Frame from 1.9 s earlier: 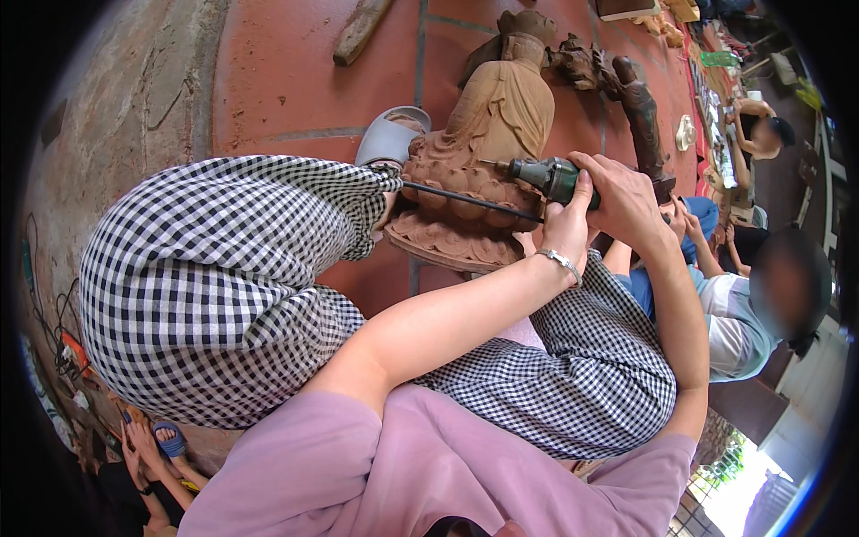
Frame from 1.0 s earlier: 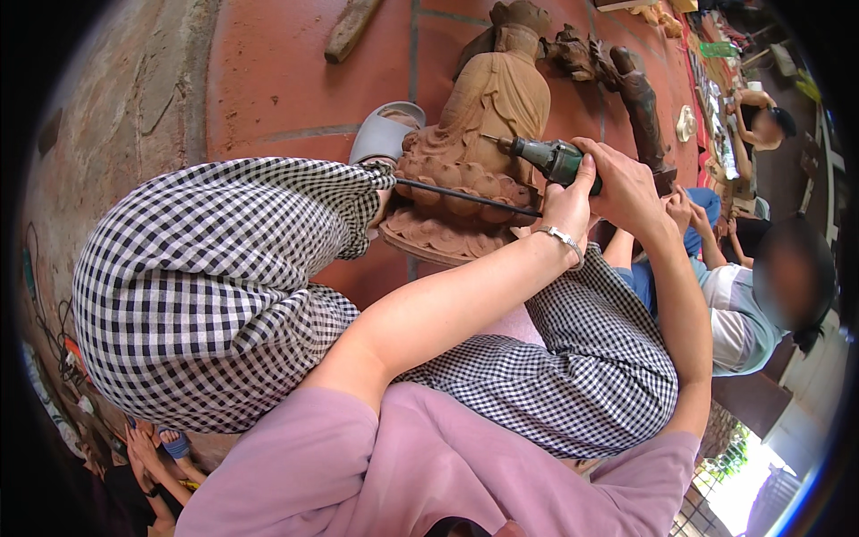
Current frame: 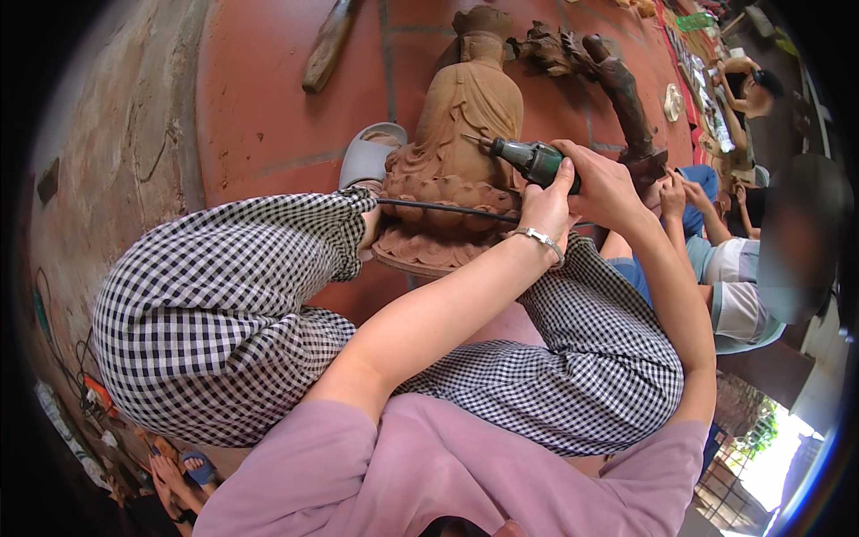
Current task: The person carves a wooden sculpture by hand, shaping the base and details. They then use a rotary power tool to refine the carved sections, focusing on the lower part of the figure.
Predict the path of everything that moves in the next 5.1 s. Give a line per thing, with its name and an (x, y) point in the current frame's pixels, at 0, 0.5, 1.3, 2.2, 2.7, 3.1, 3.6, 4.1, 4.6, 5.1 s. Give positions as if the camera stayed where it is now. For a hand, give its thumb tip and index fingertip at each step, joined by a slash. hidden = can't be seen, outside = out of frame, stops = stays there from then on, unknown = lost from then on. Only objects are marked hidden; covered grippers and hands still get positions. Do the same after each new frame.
dark green rotary tool: (542, 165) (541, 173) (536, 171) (526, 167) (532, 173) (555, 99) (339, 31) (384, 123) stops
left hand: (562, 157)/(571, 165) (560, 163)/(570, 170) (557, 159)/(566, 165) (540, 159)/(548, 163) (553, 172)/(548, 172) (592, 111)/(578, 102) (345, 63)/(338, 31) (360, 146)/(365, 108) (356, 147)/(364, 109) (355, 138)/(370, 105)
right hand: (563, 195)/(556, 148) (567, 199)/(551, 151) (565, 196)/(547, 149) (549, 200)/(540, 156) (547, 209)/(544, 161) (535, 122)/(550, 73) (309, 130)/(390, 60) (364, 169)/(426, 115) stops

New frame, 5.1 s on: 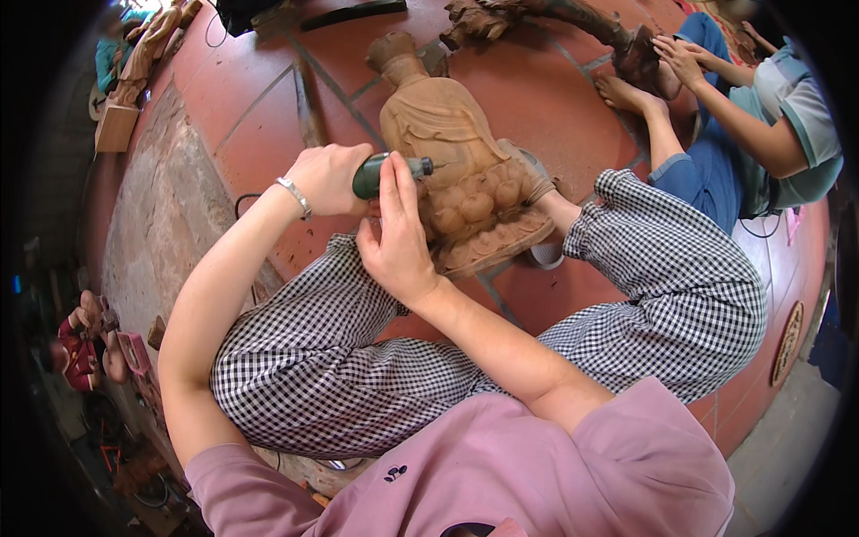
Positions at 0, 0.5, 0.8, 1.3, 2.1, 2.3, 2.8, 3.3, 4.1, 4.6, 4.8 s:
dark green rotary tool: (369, 177) (371, 181) (379, 169) (378, 167) (368, 179) (369, 179) (390, 153) (404, 154) (388, 153) (387, 158) (376, 155)
left hand: (363, 199)/(359, 169) (360, 201)/(358, 172) (376, 198)/(362, 163) (375, 199)/(364, 163) (362, 206)/(360, 173) (364, 206)/(357, 171) (378, 182)/(370, 144) (384, 184)/(375, 144) (381, 187)/(366, 148) (382, 192)/(365, 154) (382, 190)/(362, 156)
right hand: (372, 219)/(392, 158) (371, 220)/(395, 158) (375, 210)/(404, 151) (375, 208)/(404, 149) (370, 219)/(392, 160) (369, 218)/(394, 157) (379, 191)/(421, 128) (383, 193)/(438, 132) (378, 193)/(423, 132) (382, 197)/(422, 135) (377, 198)/(407, 132)

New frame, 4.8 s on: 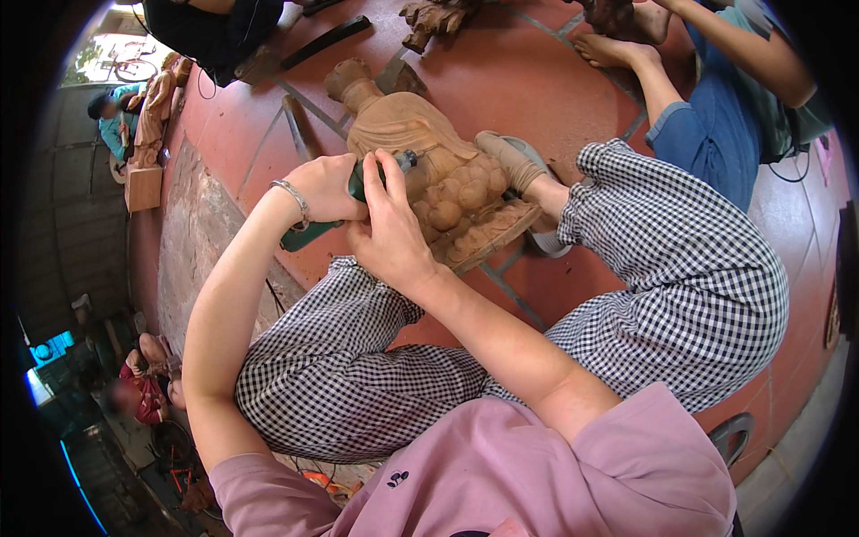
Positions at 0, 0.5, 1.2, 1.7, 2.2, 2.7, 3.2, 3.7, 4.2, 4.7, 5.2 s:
dark green rotary tool: (356, 183) (355, 186) (357, 195) (359, 191) (361, 183) (364, 173) (365, 161) (364, 152) (363, 139) (366, 135) (310, 149)
left hand: (368, 213)/(349, 184) (365, 214)/(350, 190) (367, 221)/(357, 192) (367, 219)/(356, 191) (361, 214)/(362, 188) (355, 203)/(372, 172) (348, 193)/(375, 163) (341, 189)/(357, 153) (336, 173)/(356, 141) (341, 171)/(360, 137) (308, 181)/(316, 141)
right hand: (363, 222)/(376, 156) (362, 222)/(372, 159) (362, 228)/(374, 169) (363, 224)/(379, 165) (352, 215)/(383, 161) (351, 203)/(389, 147) (355, 193)/(389, 140) (345, 196)/(387, 135) (338, 186)/(382, 128) (341, 184)/(383, 124) (390, 156)/(395, 128)

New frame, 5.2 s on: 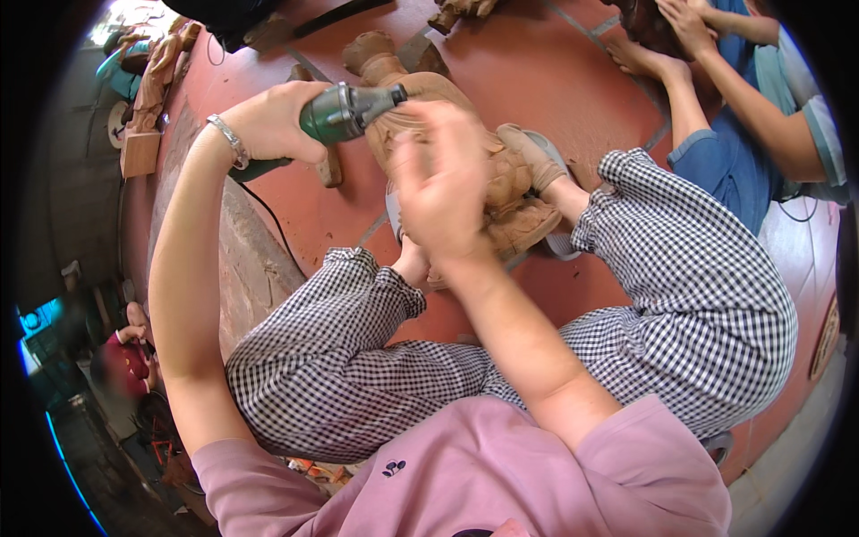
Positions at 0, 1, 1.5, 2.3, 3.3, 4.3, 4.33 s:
dark green rotary tool: (322, 118) (294, 119) outside (546, 96) (382, 140) (175, 332) (178, 341)
wooden Buddha statue on lotus base: (450, 134) (436, 140) (430, 152) stops
left hand: (317, 152)/(330, 110) (345, 126)/(298, 91) outside (592, 156)/(555, 121) (485, 167)/(386, 133) (204, 297)/(196, 307) (208, 310)/(198, 320)
right hand: (414, 135)/(423, 105) (482, 130)/(495, 111) outside (567, 122)/(531, 88) (363, 117)/(388, 122) (477, 91)/(454, 66) (484, 89)/(462, 67)

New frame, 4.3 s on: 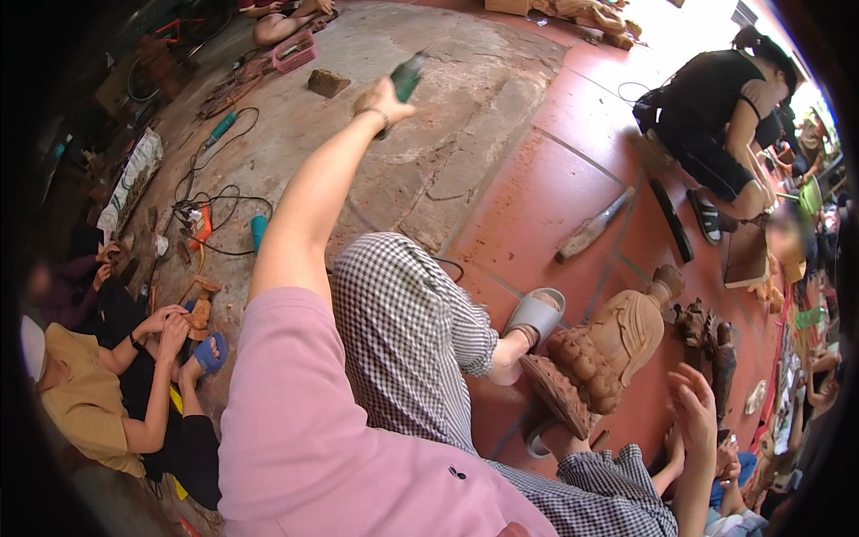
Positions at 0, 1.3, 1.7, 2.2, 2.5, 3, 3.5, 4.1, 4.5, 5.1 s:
dark green rotary tool: (403, 81) (339, 177) (408, 201) stops
teal rotary tool: (259, 231) (259, 231) (262, 243) (224, 223) (309, 140) (756, 320) (708, 393) (696, 386) (698, 387) (711, 406)
left hand: (411, 111)/(390, 92) (355, 200)/(342, 187) (289, 232)/(265, 220) (240, 217)/(237, 230) (309, 150)/(306, 157) (709, 331)/(722, 299) (661, 431)/(676, 396) (666, 427)/(671, 395) (663, 436)/(657, 419) (615, 389)/(622, 376)
right hand: (682, 386)/(683, 364) (671, 404)/(669, 391) (673, 417)/(672, 403) (655, 410)/(654, 393) (661, 407)/(661, 391) (742, 314)/(730, 298) (702, 390)/(695, 383) (703, 373)/(681, 374) (701, 380)/(680, 379) (698, 407)/(712, 392)

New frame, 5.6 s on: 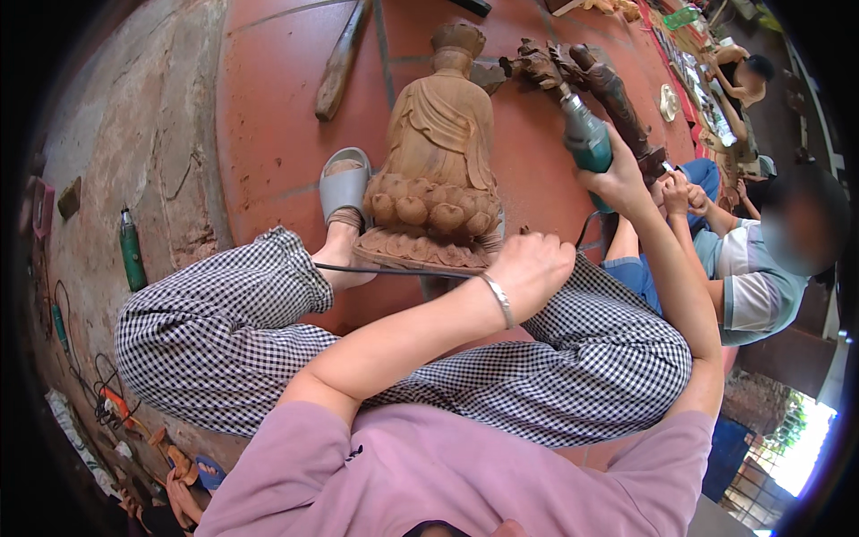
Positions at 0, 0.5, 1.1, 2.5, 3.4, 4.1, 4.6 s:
teal rotary tool: (589, 142) (541, 169) (527, 159) (522, 164) (526, 164) (522, 153) (520, 155)
left hand: (553, 274)/(551, 259) (549, 221)/(545, 207) (545, 184)/(553, 172) (528, 167)/(553, 176) (531, 169)/(552, 180) (520, 157)/(544, 170) (518, 158)/(545, 172)
right hand: (577, 169)/(581, 132) (550, 189)/(542, 150) (547, 170)/(532, 137) (548, 177)/(528, 142) (547, 181)/(531, 146) (538, 173)/(532, 141) (541, 172)/(532, 141)

